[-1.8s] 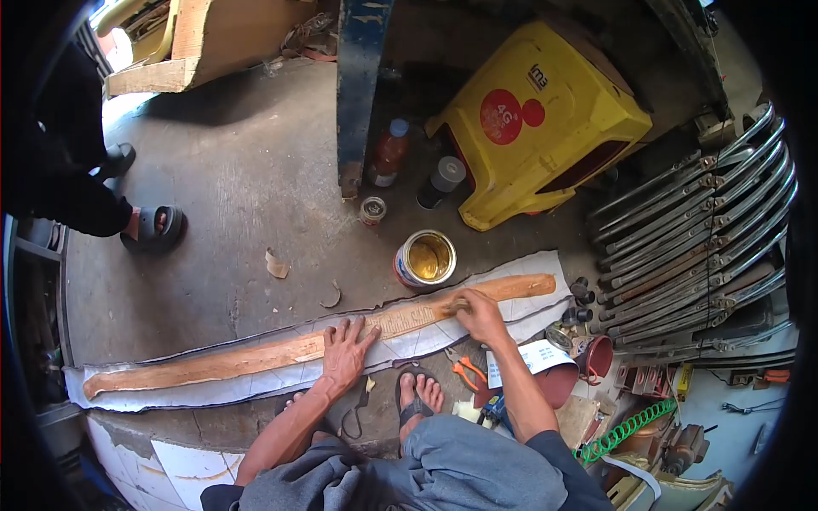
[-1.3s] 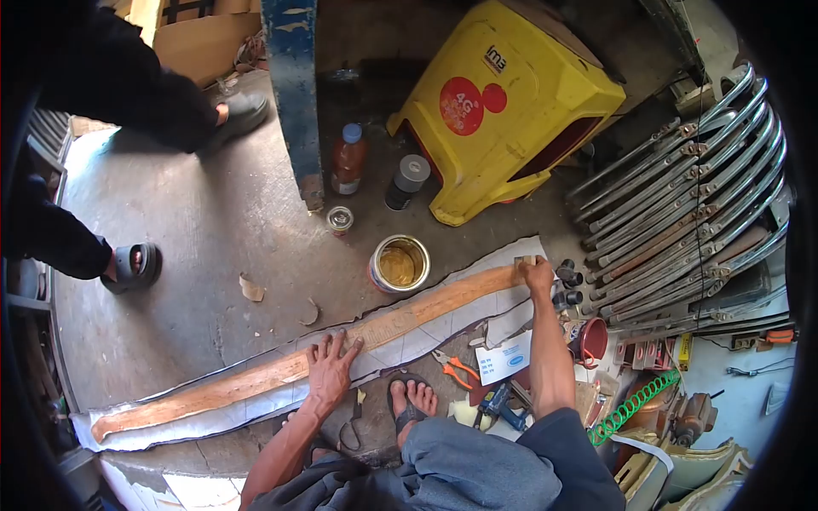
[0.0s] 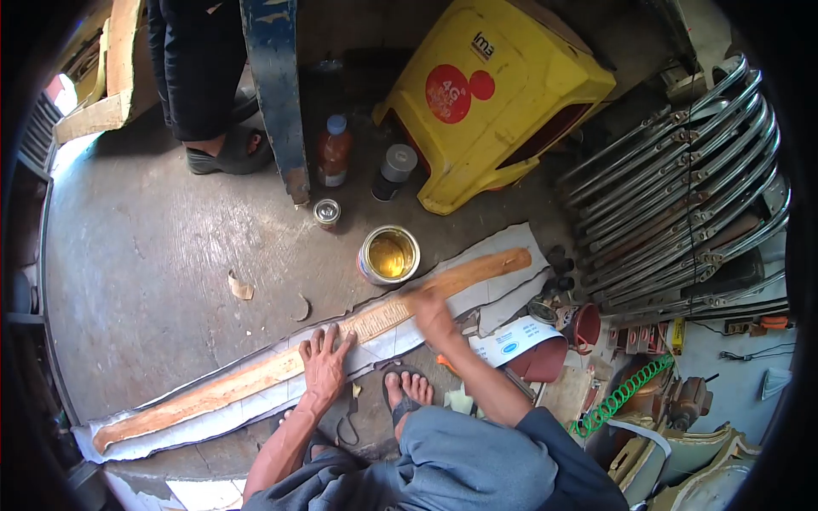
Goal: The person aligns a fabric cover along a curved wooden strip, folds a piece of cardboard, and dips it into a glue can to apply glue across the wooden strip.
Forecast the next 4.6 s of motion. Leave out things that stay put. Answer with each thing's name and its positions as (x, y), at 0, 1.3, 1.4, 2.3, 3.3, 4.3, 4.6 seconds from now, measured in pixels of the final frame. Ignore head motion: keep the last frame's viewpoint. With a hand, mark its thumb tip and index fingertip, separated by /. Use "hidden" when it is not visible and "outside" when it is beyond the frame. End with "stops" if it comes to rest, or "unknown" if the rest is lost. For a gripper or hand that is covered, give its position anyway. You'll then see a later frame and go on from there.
folded piece of cardboard: (412, 299) (505, 254) (528, 252) (481, 266) (476, 266) (384, 256) (386, 258)
right hand: (417, 305)/(412, 300) (501, 261)/(499, 247) (526, 254)/(527, 247) (485, 268)/(478, 259) (476, 270)/(473, 263) (393, 255)/(397, 256) (390, 257)/(394, 256)

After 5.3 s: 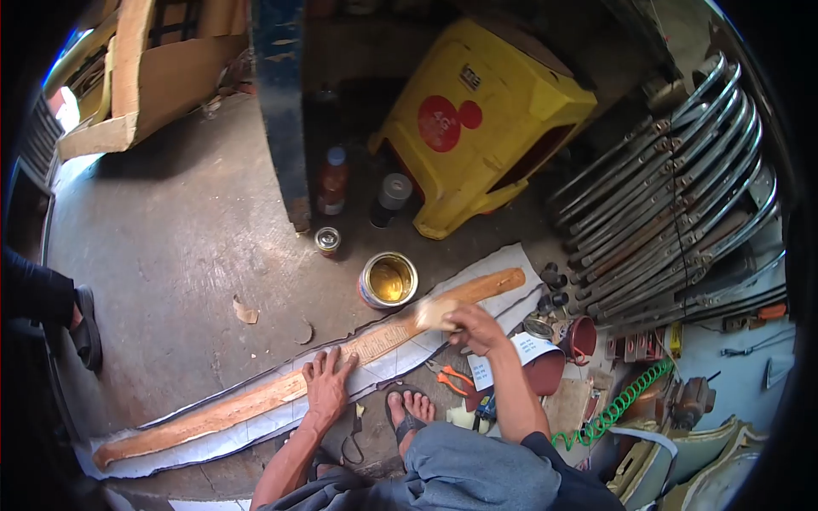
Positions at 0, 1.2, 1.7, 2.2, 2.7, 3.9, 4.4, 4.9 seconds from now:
folded piece of cardboard: (435, 314) (522, 265) (517, 266) (526, 275) (411, 325) (399, 278) (421, 332) (407, 320)
right hand: (447, 313)/(442, 312) (525, 264)/(527, 261) (518, 268)/(518, 263) (527, 272)/(530, 270) (421, 327)/(413, 318) (411, 279)/(408, 269) (429, 326)/(425, 319) (407, 326)/(405, 321)

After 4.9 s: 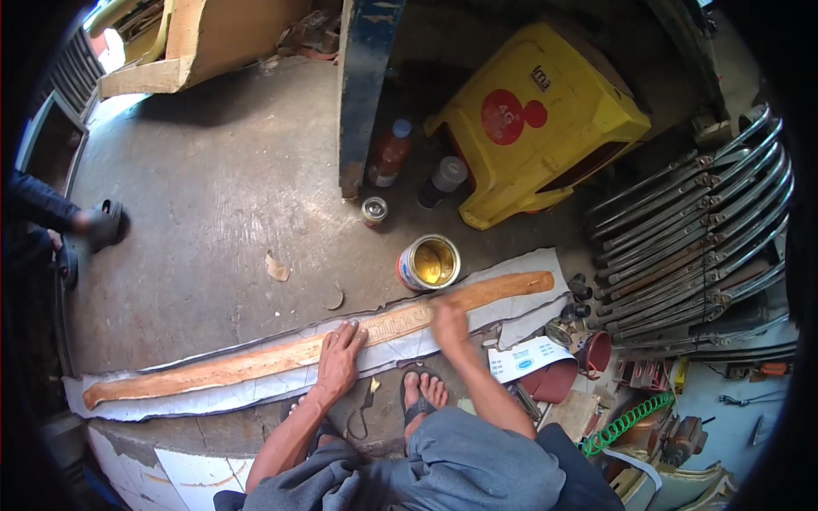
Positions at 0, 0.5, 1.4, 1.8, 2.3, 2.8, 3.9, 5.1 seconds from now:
folded piece of cardboard: (438, 303) (439, 301) (422, 263) (439, 266) (460, 270) (419, 309) (445, 265) (437, 302)
left hand: (351, 355)/(364, 333) (351, 357)/(366, 333) (349, 355)/(364, 332) (350, 355)/(364, 332) (351, 354)/(363, 331) (335, 358)/(339, 340) stops
right hand: (437, 309)/(436, 304) (448, 304)/(442, 301) (430, 261)/(430, 261) (435, 266)/(431, 264) (466, 273)/(459, 266) (415, 318)/(414, 308) (454, 272)/(450, 258) (444, 305)/(444, 305)

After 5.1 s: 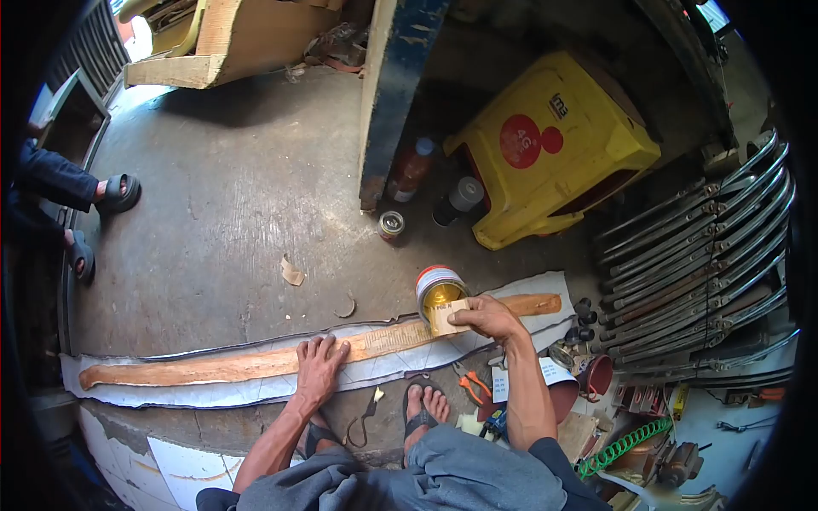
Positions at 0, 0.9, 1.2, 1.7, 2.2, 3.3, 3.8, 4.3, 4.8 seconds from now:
folded piece of cardboard: (447, 317) (441, 326) (430, 333) (457, 331) (468, 341) (450, 280) (456, 276) (463, 272) (450, 330)
left hand: (341, 365)/(347, 347) (370, 369)/(373, 345) (370, 367)/(374, 344) (370, 367)/(375, 345) (370, 365)/(374, 343) (371, 366)/(376, 345) (370, 366)/(374, 345) (370, 367)/(375, 346) (371, 369)/(370, 341)
right hand: (454, 320)/(454, 320) (434, 334)/(436, 331) (425, 344)/(422, 339) (457, 342)/(457, 330) (464, 354)/(466, 338) (457, 284)/(451, 278) (458, 290)/(456, 284) (470, 280)/(460, 273) (459, 325)/(450, 321)

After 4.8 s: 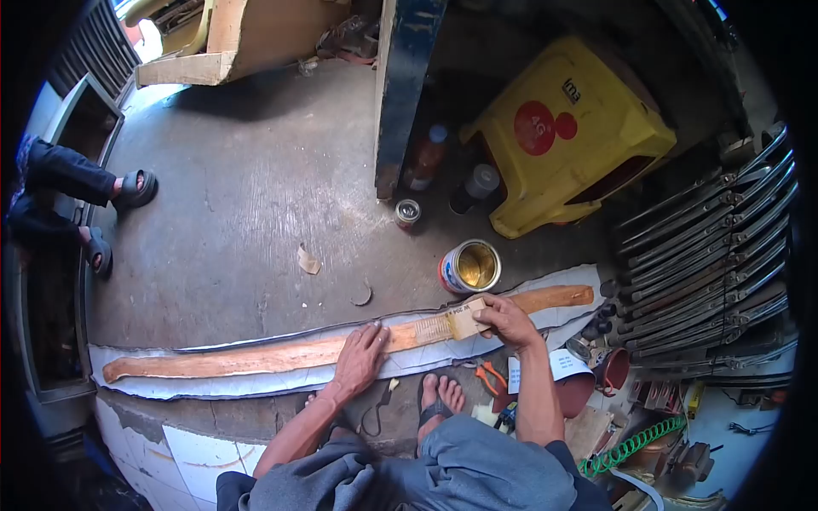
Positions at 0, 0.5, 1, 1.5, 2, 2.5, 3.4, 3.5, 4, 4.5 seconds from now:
folded piece of cardboard: (465, 318) (410, 330) (393, 332) (435, 335) (469, 331) (467, 336) (462, 320) (483, 314) (473, 318) (469, 319)
right hand: (474, 313)/(465, 309) (406, 335)/(406, 330) (402, 352)/(391, 338) (436, 359)/(433, 338) (466, 343)/(465, 336) (459, 350)/(455, 334) (469, 328)/(464, 319) (472, 324)/(467, 320) (478, 323)/(473, 315) (458, 342)/(455, 328)

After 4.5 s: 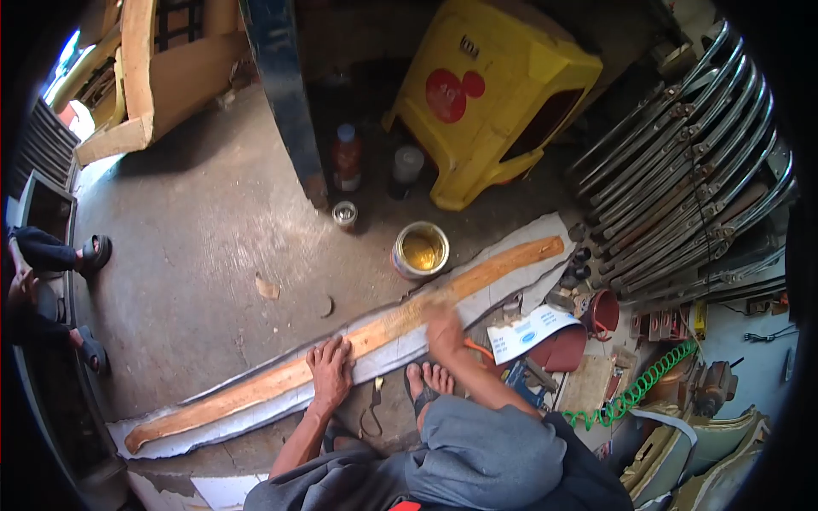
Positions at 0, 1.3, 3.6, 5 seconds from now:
open tin can of yellow glue: (421, 250) (305, 296) (192, 151) (293, 311)
folded piece of cardboard: (436, 301) (380, 243) hidden hidden
left hand: (349, 365)/(347, 343) (261, 304)/(293, 274) (207, 163)/(179, 157) (287, 344)/(270, 293)
right hand: (430, 326)/(425, 313) (388, 253)/(371, 237) (475, 365)/(474, 355) (292, 318)/(294, 315)

